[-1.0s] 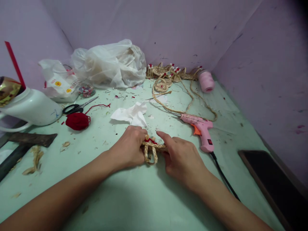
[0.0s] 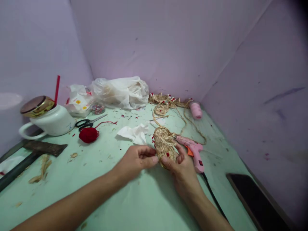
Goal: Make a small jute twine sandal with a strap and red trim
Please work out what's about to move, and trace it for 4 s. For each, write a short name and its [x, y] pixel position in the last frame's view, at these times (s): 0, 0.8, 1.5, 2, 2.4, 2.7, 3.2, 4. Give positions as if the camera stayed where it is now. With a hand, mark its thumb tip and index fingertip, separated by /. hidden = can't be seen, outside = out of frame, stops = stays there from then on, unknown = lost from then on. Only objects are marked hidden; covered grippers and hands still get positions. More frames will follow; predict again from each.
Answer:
small jute twine sandal: [165, 146] [156, 161] [156, 163] [159, 172] [170, 159] [168, 160] [169, 164] [169, 169]
crumpled white tissue: [134, 133] [134, 133] [134, 133] [134, 133] [134, 133] [138, 132] [138, 143] [134, 134]
left hand: [159, 159]/[158, 155] [152, 163]/[151, 168] [155, 163]/[151, 165] [149, 175]/[146, 178] [140, 162]/[143, 152] [138, 136]/[133, 133] [134, 142]/[133, 147] [124, 132]/[125, 134]
right hand: [161, 157]/[169, 140] [169, 161]/[172, 149] [172, 157]/[171, 153] [168, 166]/[167, 157] [178, 153]/[181, 148] [176, 154]/[178, 147] [176, 158]/[179, 147] [177, 157]/[176, 143]

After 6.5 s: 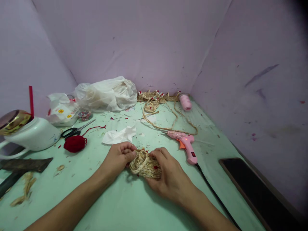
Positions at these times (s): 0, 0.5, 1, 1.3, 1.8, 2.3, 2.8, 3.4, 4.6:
small jute twine sandal: [145, 166] [147, 168] [151, 165] [151, 166] [147, 167] [148, 165] [148, 169] [143, 173] [144, 160]
left hand: [140, 153]/[136, 152] [141, 155]/[139, 152] [134, 145]/[134, 147] [140, 153]/[137, 149] [137, 152]/[135, 154] [139, 157]/[136, 156] [139, 159]/[144, 151] [139, 157]/[138, 158] [136, 153]/[136, 147]
right hand: [150, 179]/[147, 158] [150, 163]/[144, 161] [152, 156]/[153, 162] [153, 155]/[151, 161] [148, 160]/[147, 162] [149, 157]/[149, 160] [147, 160]/[148, 164] [143, 167]/[142, 170] [149, 158]/[148, 154]

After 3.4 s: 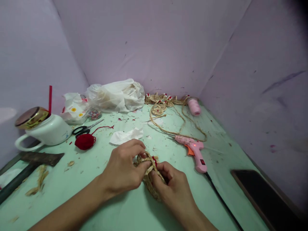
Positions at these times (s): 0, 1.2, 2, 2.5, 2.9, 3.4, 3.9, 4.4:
small jute twine sandal: [151, 176] [154, 163] [153, 170] [154, 173] [158, 174] [156, 173] stops
left hand: [147, 160]/[146, 160] [144, 156]/[144, 149] [150, 162]/[143, 141] [150, 165]/[149, 151] [149, 167]/[150, 154] [147, 161]/[155, 153] [147, 157]/[152, 152] [140, 140]/[137, 152]
right hand: [150, 170]/[149, 173] [158, 161]/[156, 157] [157, 163]/[161, 148] [162, 167]/[160, 158] [162, 160]/[160, 157] [168, 157]/[167, 151] [166, 159]/[164, 158] [171, 155]/[169, 153]

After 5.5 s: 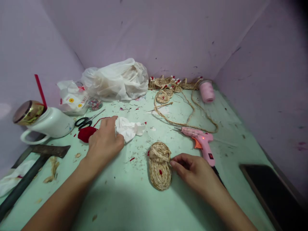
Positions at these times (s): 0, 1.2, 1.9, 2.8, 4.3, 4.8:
small jute twine sandal: [159, 166] [153, 158] stops
left hand: [116, 132]/[116, 117] [147, 156]/[148, 147] [139, 157]/[148, 152] stops
right hand: [171, 162]/[171, 167] [165, 168]/[157, 162] [158, 166]/[154, 162] [158, 167]/[156, 160] [156, 167]/[155, 161] [160, 172]/[155, 161]

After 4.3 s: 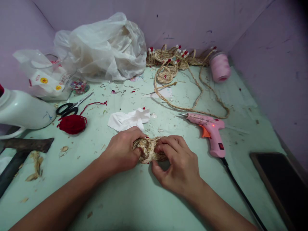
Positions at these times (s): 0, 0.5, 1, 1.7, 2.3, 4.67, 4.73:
small jute twine sandal: [151, 150] [151, 151] [151, 150] [152, 150] [155, 152] [157, 153] [157, 153]
left hand: [139, 148]/[147, 143] [137, 148]/[147, 142] [138, 148]/[147, 142] [138, 148]/[146, 141] [138, 149]/[149, 137] [145, 169]/[138, 183] [140, 160]/[129, 178]
right hand: [156, 160]/[155, 153] [162, 165]/[156, 154] [161, 159]/[156, 152] [163, 165]/[156, 155] [168, 148]/[169, 130] [192, 167]/[188, 181] [200, 162]/[194, 179]

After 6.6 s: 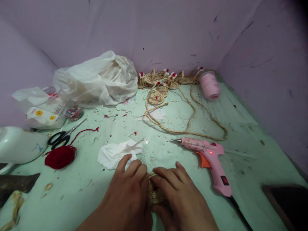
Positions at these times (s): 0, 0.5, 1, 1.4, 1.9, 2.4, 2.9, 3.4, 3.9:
small jute twine sandal: [153, 191] [153, 195] [153, 195] [151, 196] [149, 190] [145, 200] [145, 200] [150, 202] [145, 203]
left hand: [145, 198]/[152, 189] [148, 211]/[152, 189] [148, 206]/[153, 190] [148, 206]/[152, 187] [146, 205]/[151, 191] outside/[140, 160] [127, 201]/[134, 192] [136, 194]/[133, 191] [130, 189]/[124, 191]
right hand: [162, 203]/[147, 181] [159, 208]/[148, 184] [159, 207]/[149, 186] [157, 205]/[151, 182] [159, 209]/[143, 197] [153, 217]/[147, 199] [156, 195]/[159, 181] [176, 183]/[173, 168] [202, 154]/[217, 151]

